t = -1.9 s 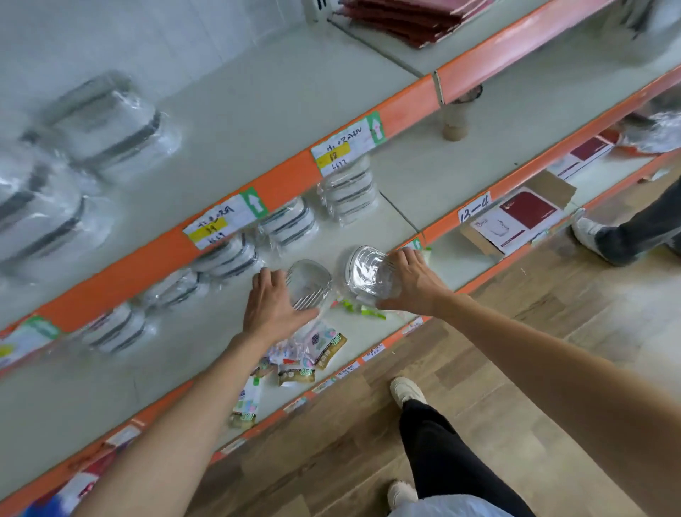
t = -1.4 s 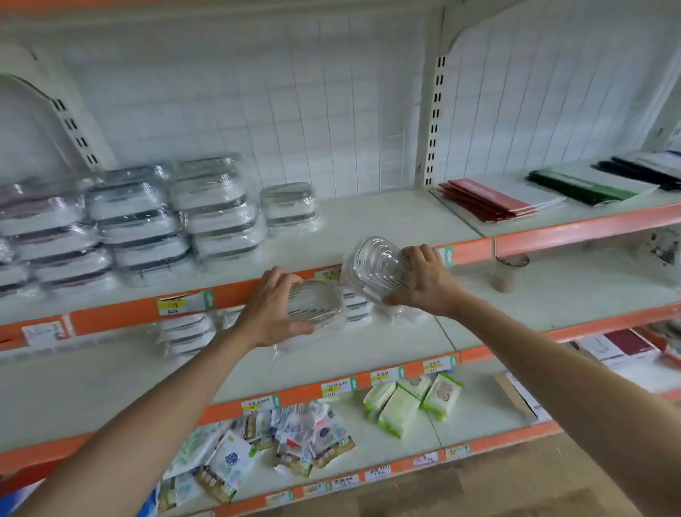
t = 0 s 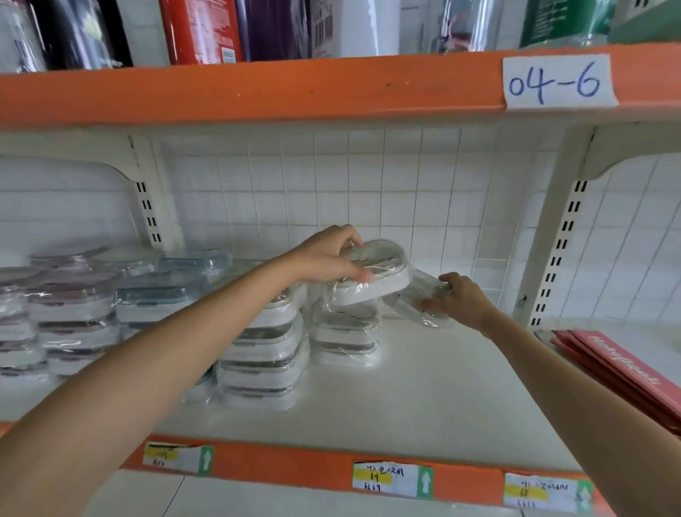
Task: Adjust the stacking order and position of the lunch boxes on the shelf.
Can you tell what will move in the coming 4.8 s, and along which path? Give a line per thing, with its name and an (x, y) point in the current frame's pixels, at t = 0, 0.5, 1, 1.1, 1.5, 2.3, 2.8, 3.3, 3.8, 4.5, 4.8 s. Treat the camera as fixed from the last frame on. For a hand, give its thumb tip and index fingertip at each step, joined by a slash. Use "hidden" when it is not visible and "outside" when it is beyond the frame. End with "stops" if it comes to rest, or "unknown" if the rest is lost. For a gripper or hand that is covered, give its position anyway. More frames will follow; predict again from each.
green-lidded lunch box: (367, 274) (350, 301) (347, 301) (346, 301) (343, 307) stops
green-lidded lunch box: (419, 297) (449, 347) (421, 360) (421, 361) (427, 369) (343, 264) (341, 278) stops
left hand: (373, 276)/(364, 248) (339, 304)/(353, 278) (331, 304)/(338, 276) (329, 302)/(335, 274) (317, 326)/(339, 283) (287, 258)/(287, 252) (288, 265)/(289, 262) (314, 290)/(319, 283) (349, 413)/(351, 403) outside outside
right hand: (414, 304)/(439, 283) (438, 350)/(453, 317) (438, 350)/(408, 324) (435, 354)/(403, 326) (439, 389)/(431, 339) (332, 267)/(353, 247) (361, 309)/(393, 279) (359, 342)/(380, 322) (392, 410)/(385, 388) outside outside

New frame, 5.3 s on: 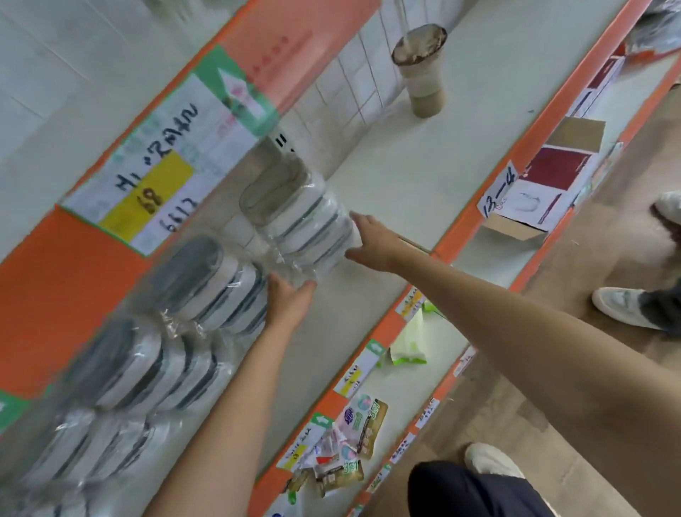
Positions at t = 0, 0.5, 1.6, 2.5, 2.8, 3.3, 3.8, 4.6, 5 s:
green-lidded lunch box: (280, 198) (280, 234) (279, 280) (373, 280) (388, 286) (345, 412) outside (32, 169) outside
green-lidded lunch box: (301, 222) (303, 260) (285, 321) (314, 279) (319, 282) (248, 470) outside outside outside
green-lidded lunch box: (317, 239) (319, 279) (305, 321) stops
green-lidded lunch box: (332, 254) (334, 296) (326, 347) stops
left hand: (320, 278)/(291, 273) (324, 321)/(306, 300) (289, 333)/(253, 311) (335, 344)/(291, 262) (348, 312)/(282, 254) outside/(205, 437) unknown
right hand: (348, 252)/(352, 215) (351, 290)/(352, 249) (306, 305)/(303, 229) (401, 318)/(394, 244) (408, 330)/(407, 254) (393, 491)/(353, 351) outside outside outside

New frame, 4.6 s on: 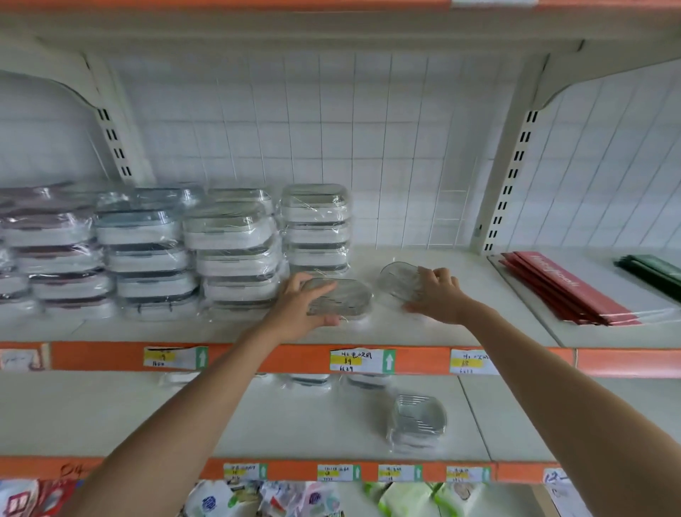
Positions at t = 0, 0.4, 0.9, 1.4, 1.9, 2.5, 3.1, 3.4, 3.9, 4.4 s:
green-lidded lunch box: (404, 285) (404, 262) (333, 281) (320, 276) (321, 278) stops
green-lidded lunch box: (340, 300) (339, 301) (326, 309) stops
green-lidded lunch box: (418, 416) (418, 416) (418, 416) (418, 416) (418, 416) (418, 416) (424, 415) (406, 418) (449, 437) (466, 497)
left hand: (341, 320)/(335, 281) (331, 313)/(327, 277) (297, 262)/(314, 254) (286, 293)/(293, 270) (294, 319)/(293, 307) (386, 450)/(388, 428) (392, 456)/(391, 433) (371, 450)/(372, 430) (388, 443)/(387, 417) (400, 452)/(399, 405)
right hand: (402, 306)/(418, 267) (406, 274)/(410, 266) (340, 299)/(338, 259) (335, 305)/(324, 253) (337, 303)/(334, 254) (438, 464)/(436, 430) (429, 440)/(440, 405) (411, 436)/(422, 399) (441, 460)/(465, 426) outside/(489, 490)

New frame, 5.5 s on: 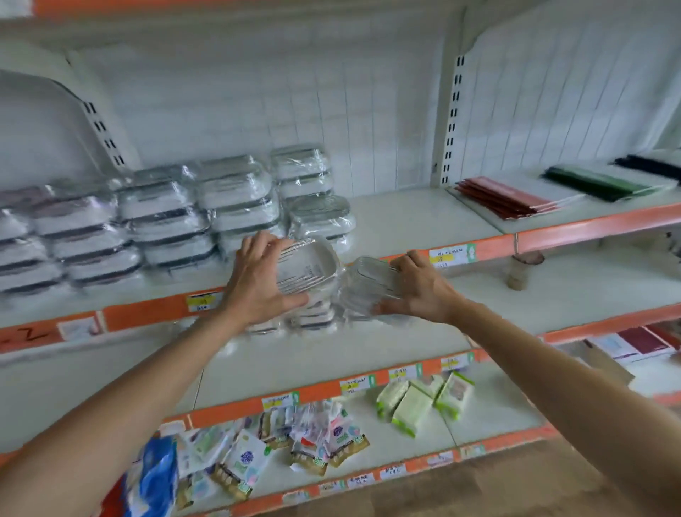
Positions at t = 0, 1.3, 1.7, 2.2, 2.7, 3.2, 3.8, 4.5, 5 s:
green-lidded lunch box: (371, 288) (316, 204) stops
green-lidded lunch box: (308, 270) (312, 175) (311, 177) stops
blue-lidded lunch box: hidden hidden hidden hidden hidden (365, 283) (361, 291) (380, 309) (398, 308)
blue-lidded lunch box: hidden hidden hidden hidden hidden (368, 295) (360, 308) (375, 332) (368, 328)
blue-lidded lunch box: hidden hidden hidden hidden hidden (371, 306) (361, 322) (376, 346) (375, 343)
blue-lidded lunch box: hidden hidden hidden hidden hidden (373, 316) (363, 335) (375, 361) (376, 361)
left hand: (309, 295)/(290, 244) (313, 177)/(312, 155) (307, 175)/(306, 153) (350, 241)/(352, 231) (377, 356)/(383, 343) (367, 344)/(367, 332) (352, 347)/(353, 338) (350, 365)/(351, 365) (352, 351)/(351, 347)
right hand: (371, 312)/(390, 273) (360, 207)/(359, 175) (350, 214)/(348, 187) (371, 233)/(371, 221) (410, 350)/(409, 340) (386, 325)/(397, 310) (369, 331)/(379, 311) (388, 346)/(408, 317) (392, 330)/(407, 300)

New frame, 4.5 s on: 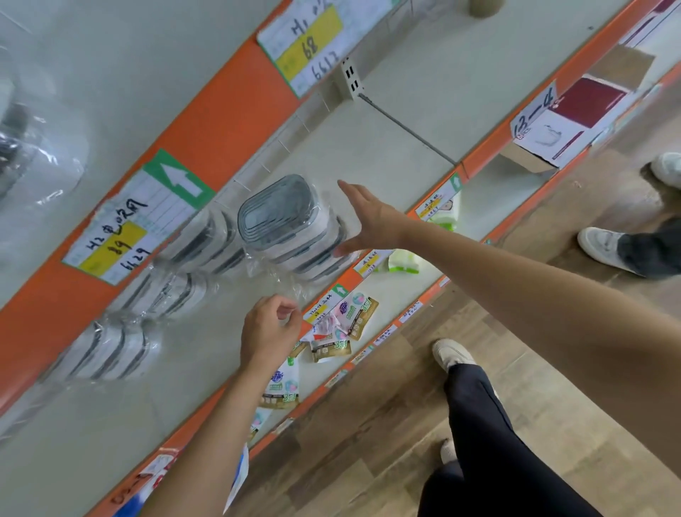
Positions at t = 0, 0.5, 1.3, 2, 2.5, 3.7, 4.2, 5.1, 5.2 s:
blue-lidded lunch box: (281, 214) (305, 206) (408, 227) (321, 324) outside outside outside outside outside
blue-lidded lunch box: (302, 241) (288, 245) (307, 227) (153, 400) outside outside outside (64, 7) (68, 9)
left hand: (294, 309)/(297, 307) (284, 297)/(279, 290) (321, 262)/(282, 202) (215, 444)/(68, 345) outside (179, 9)/outside (153, 25)/outside (70, 132)/(72, 117) (66, 141)/(76, 129)
right hand: (331, 253)/(341, 181) (320, 236)/(320, 162) (415, 256)/(422, 201) (369, 339)/(332, 214) (210, 114)/outside outside outside outside (72, 0)/outside

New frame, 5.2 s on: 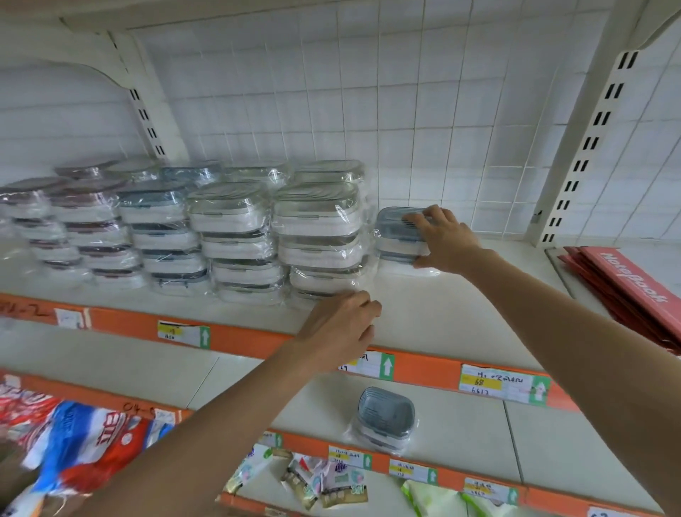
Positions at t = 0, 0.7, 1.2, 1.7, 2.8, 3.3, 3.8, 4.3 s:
blue-lidded lunch box: (385, 414) (383, 411) (382, 409) (397, 420) (459, 485) (488, 472) (576, 350) (520, 256)
blue-lidded lunch box: (383, 439) (383, 439) (383, 439) (383, 439) (382, 460) (363, 418) (431, 338) (438, 312)
left hand: (370, 319)/(373, 312) (404, 451)/(403, 446) (347, 457)/(356, 443) (350, 458)/(355, 445) (367, 488)/(381, 430) (350, 460)/(364, 358) (437, 372)/(422, 312) (432, 322)/(425, 286)
right hand: (411, 262)/(406, 214) (458, 428)/(459, 419) (383, 437)/(408, 399) (399, 444)/(426, 417) (433, 509)/(486, 512) outside/(525, 512) (552, 372)/(636, 355) (511, 283)/(555, 247)

